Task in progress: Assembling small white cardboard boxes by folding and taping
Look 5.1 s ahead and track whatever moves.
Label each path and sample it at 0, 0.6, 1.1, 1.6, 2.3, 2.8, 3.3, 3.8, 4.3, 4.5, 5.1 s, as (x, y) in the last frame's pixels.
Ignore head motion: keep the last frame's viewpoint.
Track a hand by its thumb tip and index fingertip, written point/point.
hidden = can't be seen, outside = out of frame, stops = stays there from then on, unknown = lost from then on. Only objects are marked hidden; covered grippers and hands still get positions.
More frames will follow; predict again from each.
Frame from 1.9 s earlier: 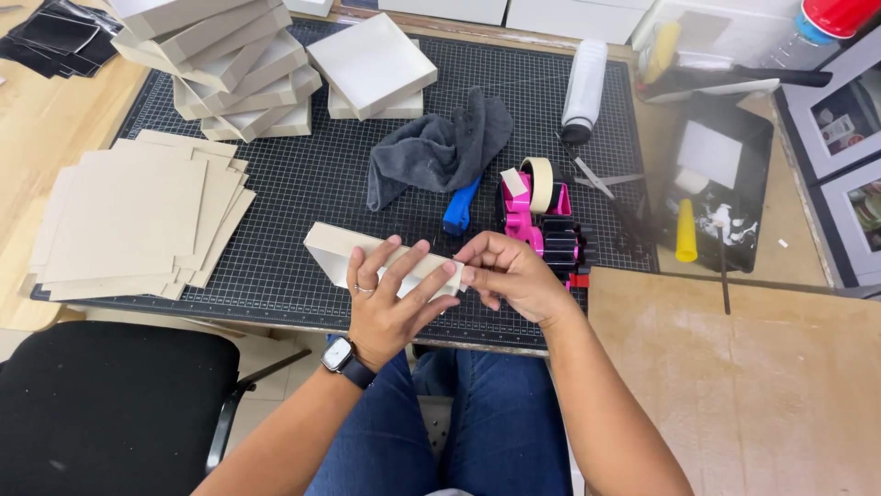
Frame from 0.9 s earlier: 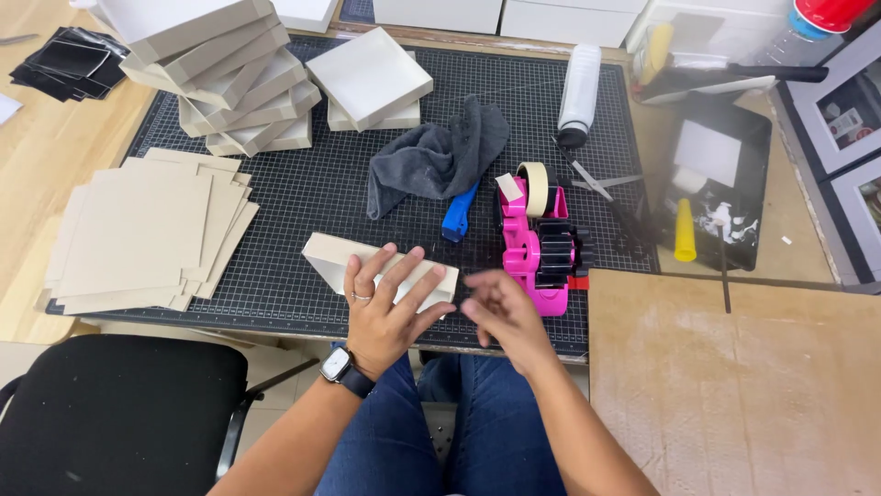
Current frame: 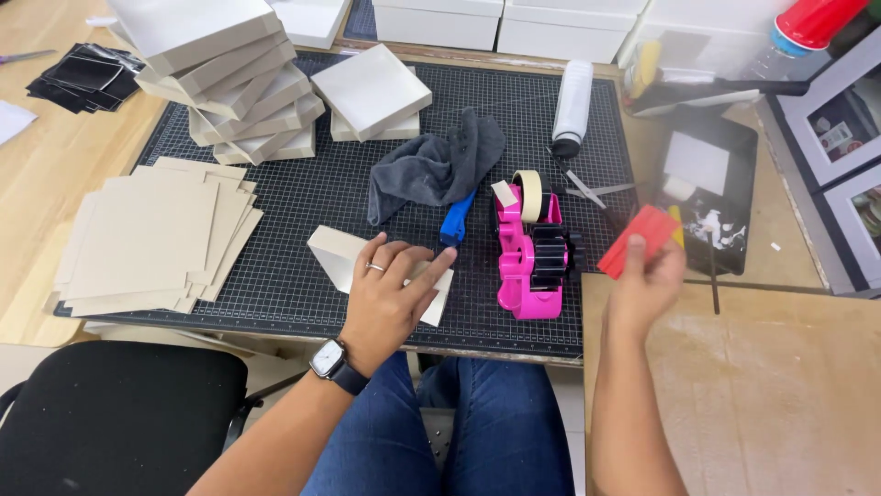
shallow white cardboard box: (376, 273) (381, 271) (380, 269) (385, 270) (382, 276) (384, 280) (378, 269) (382, 282) (395, 266) (393, 262) (395, 256)
red plastic squeegee: (637, 241) (486, 272) (489, 307) (447, 325) stops
left hand: (442, 280)/(451, 252) (440, 263)/(455, 244) (438, 260)/(453, 235) (387, 249)/(408, 230) (384, 273)/(410, 244) (384, 266)/(412, 244) (362, 241)/(381, 201) (397, 248)/(372, 180) (415, 246)/(415, 222) (409, 318)/(417, 261) (418, 318)/(434, 281)
right hand: (636, 242)/(652, 239) (477, 276)/(482, 269) (482, 301)/(493, 289) (587, 239)/(577, 226) (588, 235)/(571, 230) (565, 231)/(559, 245) (585, 268)/(599, 259) (380, 358)/(389, 323) (416, 315)/(413, 307) (422, 310)/(420, 298) (431, 305)/(426, 298)

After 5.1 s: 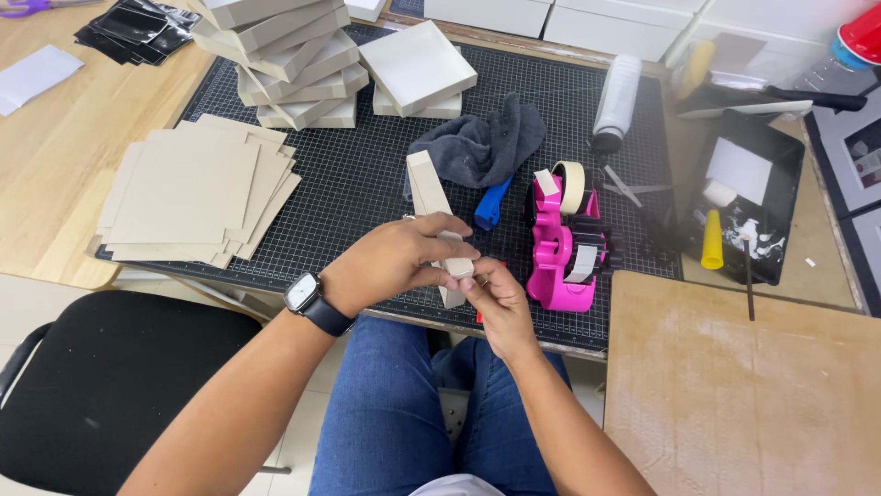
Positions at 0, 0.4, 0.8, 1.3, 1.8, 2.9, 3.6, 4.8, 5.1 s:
small piece of masking tape: (584, 260) (584, 260) (584, 260) (584, 260) (584, 260) (586, 256) (476, 270) stops
left hand: (458, 289)/(477, 255) (465, 289)/(481, 258) (468, 288)/(483, 255) (469, 287)/(483, 257) stops
right hand: (466, 280)/(462, 273) (465, 281)/(462, 276) (468, 280)/(465, 275) (470, 280)/(467, 277) (469, 279)/(472, 264) (593, 259)/(598, 257) (486, 268)/(513, 241) (484, 269)/(508, 243) (480, 280)/(491, 253)

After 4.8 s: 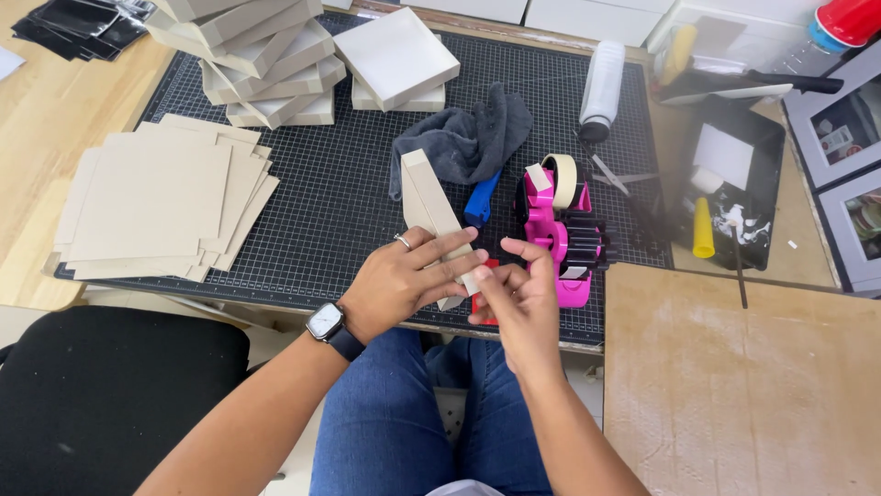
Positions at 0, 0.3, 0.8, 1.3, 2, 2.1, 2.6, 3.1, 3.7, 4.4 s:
shallow white cardboard box: (434, 226) (438, 224) (440, 228) (442, 226) (440, 229) (441, 227) (411, 246) (460, 253) (478, 286) (417, 236)
red plastic squeegee: (483, 296) (483, 296) (483, 296) (483, 296) (483, 296) (483, 296) (481, 283) (583, 246) (458, 275) (535, 288)
left hand: (471, 290)/(486, 254) (471, 288)/(487, 256) (474, 305)/(489, 256) (466, 288)/(484, 256) (459, 279)/(481, 256) (472, 301)/(483, 256) (437, 304)/(457, 275) (421, 278)/(424, 256) (460, 309)/(453, 293) (445, 286)/(442, 278)
right hand: (481, 272)/(504, 244) (477, 284)/(487, 255) (474, 281)/(468, 277) (464, 279)/(466, 282) (451, 291)/(460, 284) (459, 298)/(466, 285) (474, 291)/(504, 248) (581, 253)/(581, 241) (474, 280)/(460, 262) (535, 299)/(551, 262)

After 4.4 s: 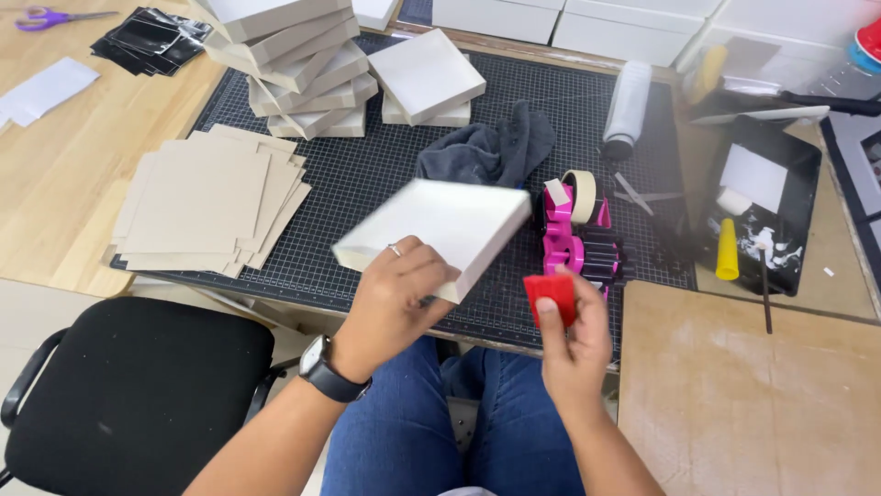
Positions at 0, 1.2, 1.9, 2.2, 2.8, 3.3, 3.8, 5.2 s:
shallow white cardboard box: (434, 237) (397, 213) (461, 99) (437, 57) (432, 58) (427, 61) (422, 67) (422, 67)
red plastic squeegee: (549, 298) hidden (505, 313) stops
flat cardboard box blank: (197, 201) (197, 201) (197, 201) (197, 201) (202, 208) (204, 206) (203, 214) (411, 272)
left hand: (460, 287)/(457, 280) (430, 291)/(436, 285) (342, 253)/(331, 232) (207, 262)/(186, 247) (168, 236)/(119, 235) (170, 235)/(122, 238) (146, 241)/(92, 255) (345, 319)/(343, 304)
right hand: (546, 306)/(564, 271) (459, 262)/(467, 242) (487, 143)/(493, 136) (450, 86)/(458, 89) (444, 91)/(454, 94) (427, 86)/(444, 94) (396, 153)/(419, 143) (462, 275)/(464, 249)

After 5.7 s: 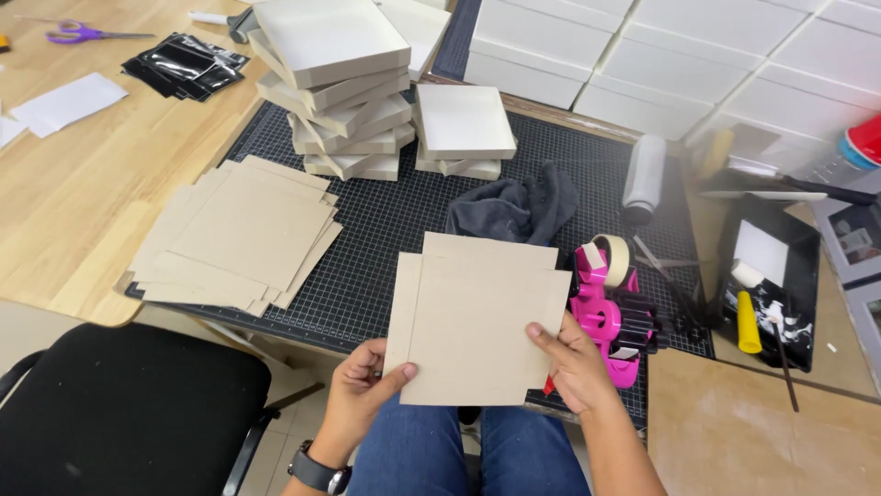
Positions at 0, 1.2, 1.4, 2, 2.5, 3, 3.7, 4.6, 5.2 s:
flat cardboard box blank: (476, 320) (482, 298) (484, 297) (486, 302) (494, 360) (466, 309) (474, 321) (455, 319) (448, 325)
left hand: (411, 371)/(405, 354) (355, 306)/(410, 298) (411, 327)/(408, 301) (381, 300)/(406, 290) (430, 332)/(444, 326) (412, 308)/(420, 281) (500, 322)/(501, 263) (473, 333)/(511, 303) (466, 331)/(506, 306)
right hand: (533, 328)/(532, 297) (539, 313)/(534, 294) (540, 314)/(539, 294) (547, 307)/(549, 294) (622, 341)/(580, 303) (522, 332)/(522, 315) (511, 336)/(515, 315) (716, 346)/(708, 315) (650, 291)/(631, 304)

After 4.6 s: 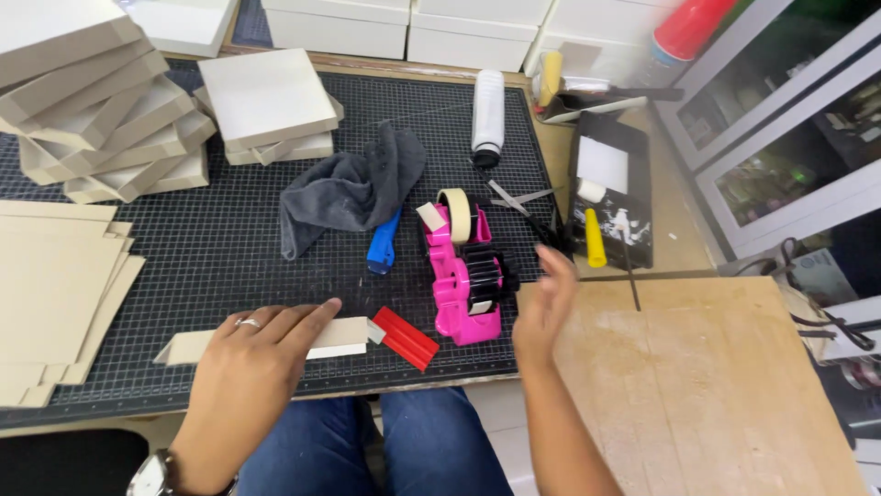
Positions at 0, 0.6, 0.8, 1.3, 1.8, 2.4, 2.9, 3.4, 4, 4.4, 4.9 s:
flat cardboard box blank: (275, 340) (272, 349) (271, 350) (280, 332) (279, 330) (285, 325) (291, 338) (289, 344) stops
long thin glue brush: (629, 267) (629, 267) (629, 267) (630, 269) (663, 257) (656, 251) (686, 291) (508, 339) (507, 338) (517, 341) (521, 338)
left hand: (302, 348)/(334, 302) (295, 348)/(331, 307) (291, 346)/(333, 303) (300, 328)/(328, 287) (312, 327)/(328, 286) (313, 315)/(332, 283) (335, 317)/(323, 310) (338, 322)/(323, 327) stops
right hand: (550, 284)/(544, 252) (501, 239)/(489, 256) (490, 223)/(496, 253) (617, 282)/(636, 293) (669, 259)/(658, 253) (654, 248)/(651, 248) (697, 285)/(683, 280) (512, 333)/(492, 329) (510, 331)/(492, 327) (518, 333)/(499, 333) (526, 328)/(506, 330)

